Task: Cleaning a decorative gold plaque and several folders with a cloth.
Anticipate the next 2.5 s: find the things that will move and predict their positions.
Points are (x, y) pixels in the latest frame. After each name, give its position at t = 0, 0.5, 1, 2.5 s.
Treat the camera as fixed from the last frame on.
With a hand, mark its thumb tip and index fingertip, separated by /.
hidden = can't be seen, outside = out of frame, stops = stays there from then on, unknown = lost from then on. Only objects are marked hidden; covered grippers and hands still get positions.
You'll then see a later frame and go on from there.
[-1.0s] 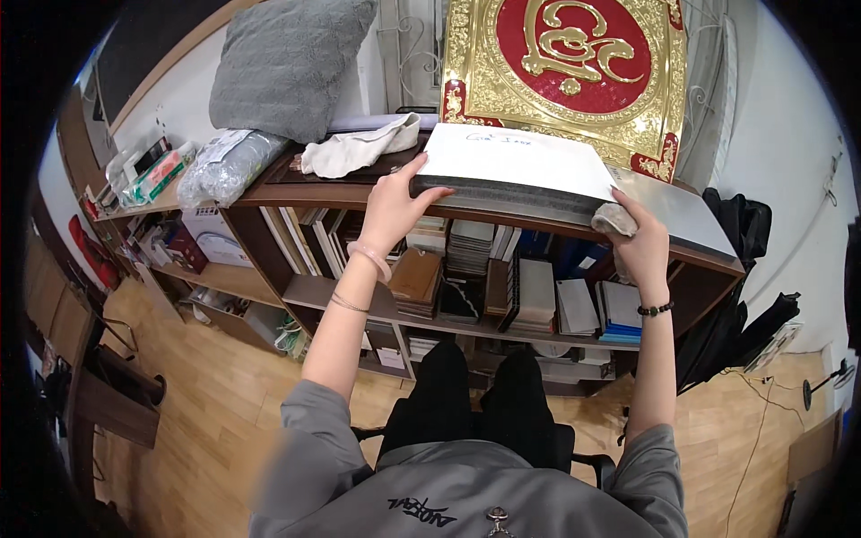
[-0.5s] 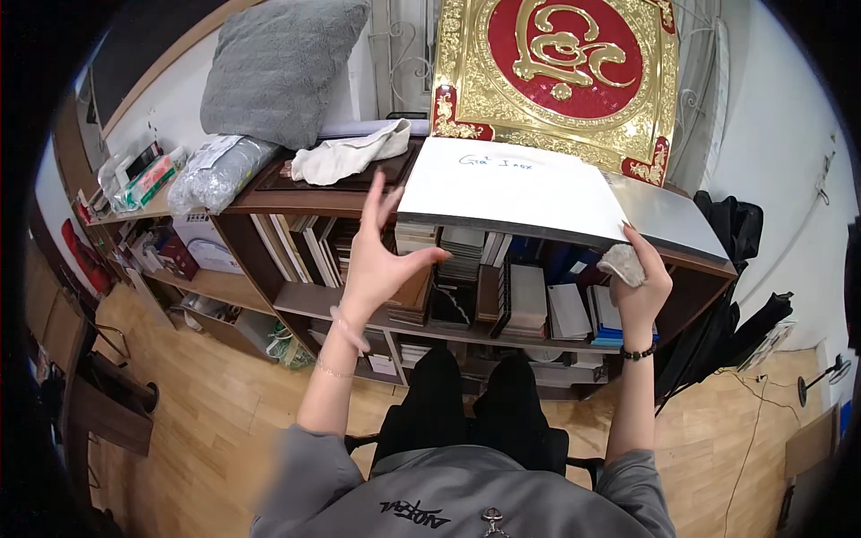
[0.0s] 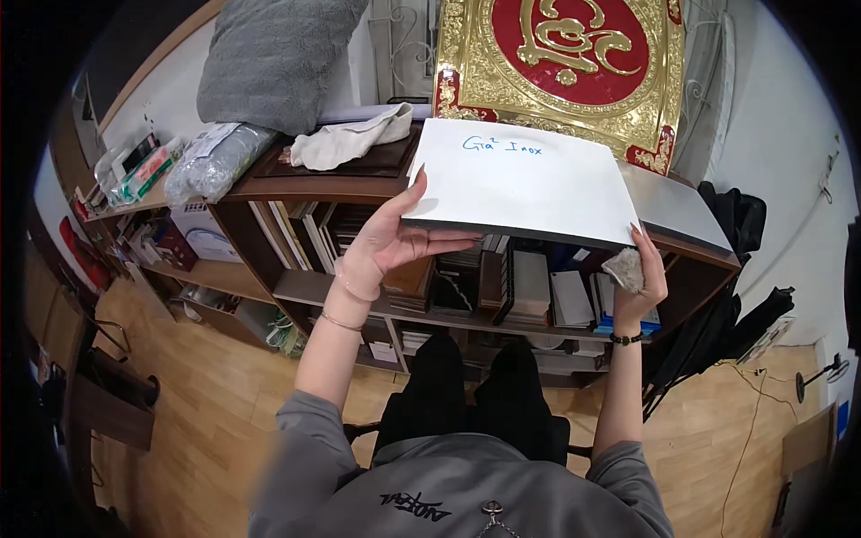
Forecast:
white board with blue handwriting: (519, 182) (503, 289) (501, 374) (499, 370)
small grey cleaning cloth: (624, 269) (604, 375) (561, 430) (529, 371)
left hand: (415, 171)/(458, 193) (409, 386)/(424, 336) (447, 420)/(457, 399) (447, 391)/(457, 383)
right hand: (624, 249)/(637, 228) (607, 353)/(626, 332) (560, 429)/(575, 401) (521, 389)/(539, 357)

